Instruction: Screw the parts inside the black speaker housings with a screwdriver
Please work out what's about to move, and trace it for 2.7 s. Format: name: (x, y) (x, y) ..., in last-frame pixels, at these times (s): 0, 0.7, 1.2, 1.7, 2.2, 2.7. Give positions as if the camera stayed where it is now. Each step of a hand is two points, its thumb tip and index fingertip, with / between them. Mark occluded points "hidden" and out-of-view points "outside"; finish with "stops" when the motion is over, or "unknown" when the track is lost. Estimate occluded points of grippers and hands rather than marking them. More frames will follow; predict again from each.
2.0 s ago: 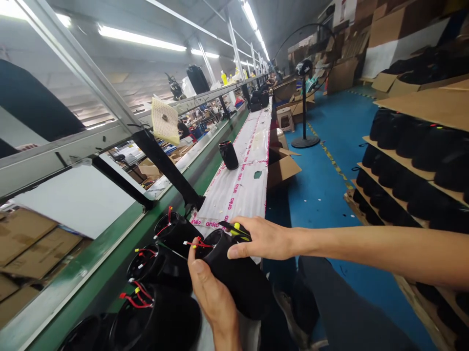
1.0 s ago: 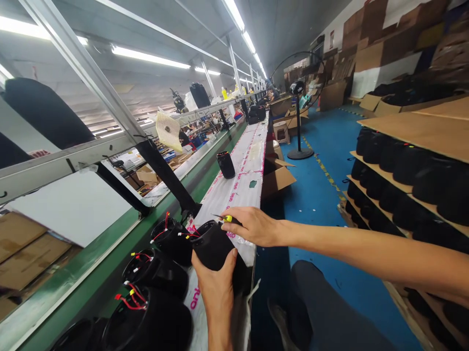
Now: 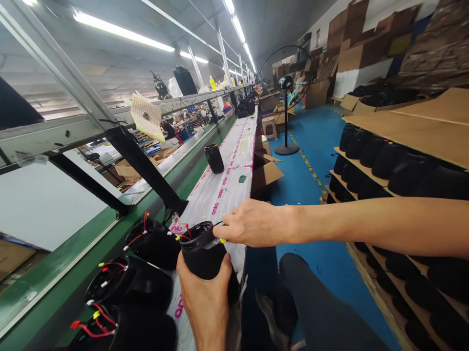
black speaker housing with wires: (208, 259) (209, 259) (210, 266) (211, 274) (213, 277) (215, 276)
yellow and black utility knife: (226, 239) (226, 225) (225, 236) (231, 237) (233, 237) (236, 235)
left hand: (223, 252)/(186, 246) (223, 255)/(189, 247) (213, 247)/(193, 241) (216, 253)/(194, 241) (217, 252)/(198, 243) (221, 253)/(199, 241)
right hand: (233, 226)/(228, 232) (221, 235)/(219, 225) (226, 235)/(217, 230) (232, 225)/(228, 229) (234, 226)/(231, 230) (236, 225)/(233, 229)

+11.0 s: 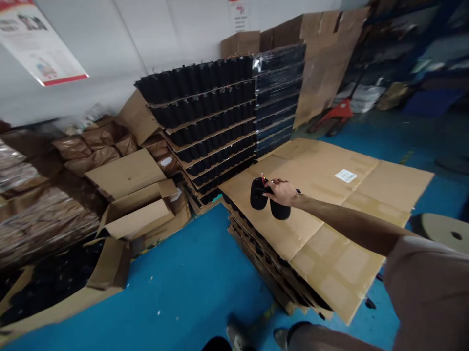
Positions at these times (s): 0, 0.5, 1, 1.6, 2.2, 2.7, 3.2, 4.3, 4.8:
black speaker housing with wires: (259, 194) (243, 183) (238, 185) (237, 182) (237, 179) stops
black speaker housing with wires: (280, 205) (259, 196) (254, 195) (249, 192) (245, 189) (245, 186) stops
black speaker housing with wires: hidden hidden (198, 201) (219, 174) (226, 172) (225, 172) (224, 170) hidden hidden
black speaker housing with wires: hidden hidden hidden hidden (214, 179) (215, 180) (216, 179) (259, 195) (259, 196)
right hand: (265, 193)/(267, 186) (245, 185)/(249, 179) (239, 185)/(241, 181) (235, 183)/(239, 180) (234, 179)/(238, 177) (234, 180)/(242, 171) (230, 183)/(239, 169) (247, 196)/(268, 194) (250, 200)/(267, 196)

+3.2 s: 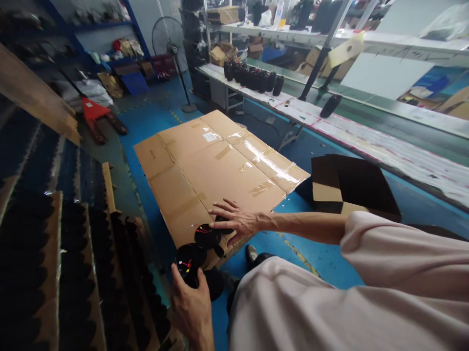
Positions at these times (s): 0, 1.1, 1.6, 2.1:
black speaker housing with wires: (189, 265) hidden hidden (191, 248)
black speaker housing with wires: (212, 285) (257, 201) (242, 207) (246, 204)
right hand: (229, 247)/(210, 224) (255, 218)/(256, 190) (245, 221)/(242, 199) (254, 220)/(254, 185)

